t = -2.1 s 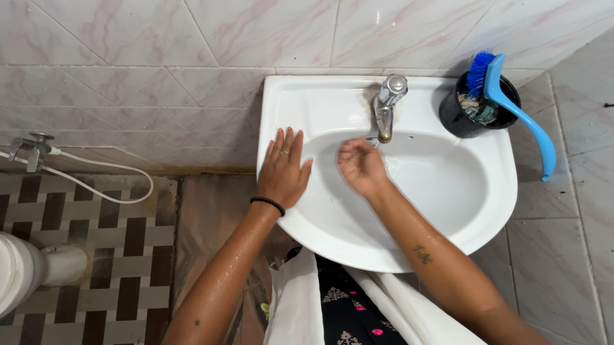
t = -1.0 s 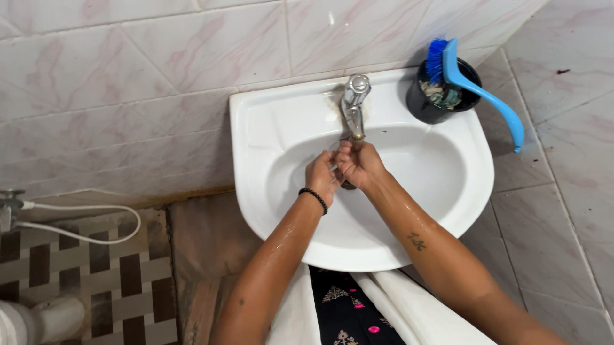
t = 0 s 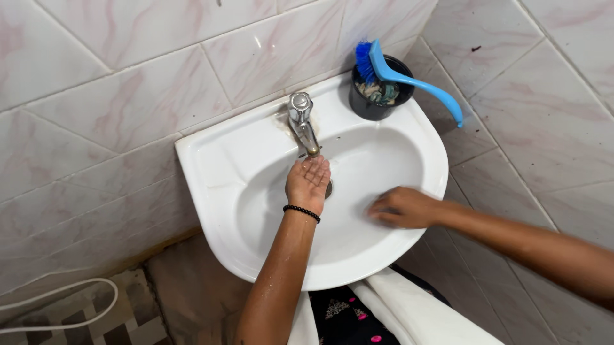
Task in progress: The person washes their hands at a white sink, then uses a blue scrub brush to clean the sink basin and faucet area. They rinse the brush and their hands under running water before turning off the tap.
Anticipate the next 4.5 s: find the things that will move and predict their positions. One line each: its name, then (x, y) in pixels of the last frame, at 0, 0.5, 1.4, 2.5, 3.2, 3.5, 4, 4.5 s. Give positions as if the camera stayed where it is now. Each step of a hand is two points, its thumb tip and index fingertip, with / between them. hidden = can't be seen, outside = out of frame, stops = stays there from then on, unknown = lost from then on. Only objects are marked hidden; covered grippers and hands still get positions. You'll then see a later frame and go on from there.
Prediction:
chrome tap knob: (301, 102) (301, 102) (315, 104) (314, 104) (311, 104) stops
left hand: (297, 160)/(314, 157) (292, 147)/(285, 141) (327, 123)/(316, 99) (321, 122)/(317, 89) (316, 120)/(310, 92) (320, 122)/(306, 96) (327, 121)/(301, 101) (328, 119)/(298, 101)
right hand: (377, 208)/(371, 202) (305, 175)/(296, 180) (324, 175)/(315, 183) (370, 182)/(363, 162) (325, 155)/(315, 157) (325, 154)/(317, 155) (326, 153)/(317, 155) (318, 159)/(311, 160)

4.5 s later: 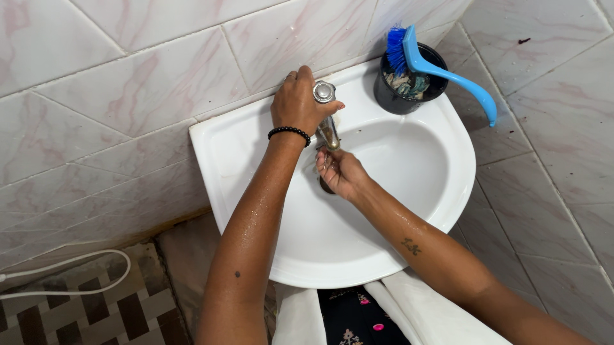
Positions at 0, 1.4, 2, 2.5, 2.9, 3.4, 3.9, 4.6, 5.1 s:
left hand: (343, 108)/(312, 87) (343, 105)/(315, 91) (258, 176)/(263, 172) (270, 192)/(275, 183) (315, 164)/(321, 162) (326, 149)/(340, 145) (315, 154)/(321, 150) (306, 158)/(320, 154) (310, 159)/(325, 155)
right hand: (329, 149)/(322, 150) (364, 152)/(363, 154) (282, 169)/(274, 177) (314, 171)/(308, 167) (338, 149)/(329, 154) (342, 139)/(335, 149) (334, 249)/(327, 224) (347, 155)/(336, 158) (347, 156)/(334, 156)

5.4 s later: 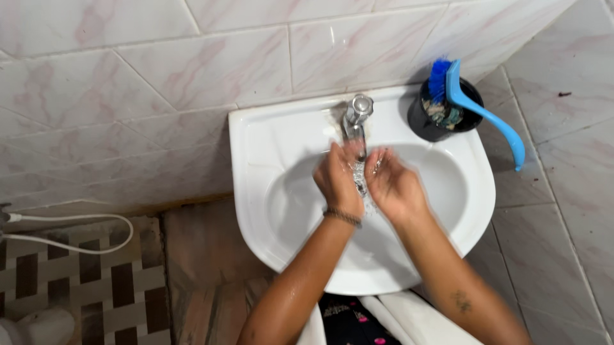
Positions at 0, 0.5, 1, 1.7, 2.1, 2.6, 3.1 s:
left hand: (334, 144)/(351, 147) (336, 94)/(349, 86) (342, 161)/(347, 152) (333, 161)/(338, 160) (331, 150)/(344, 151) (343, 154)/(339, 150) (440, 132)/(430, 114)
right hand: (388, 152)/(382, 147) (356, 86)/(351, 82) (367, 156)/(363, 142) (359, 159)/(353, 154) (349, 149)/(344, 139) (386, 147)/(374, 146) (354, 146)/(349, 146)

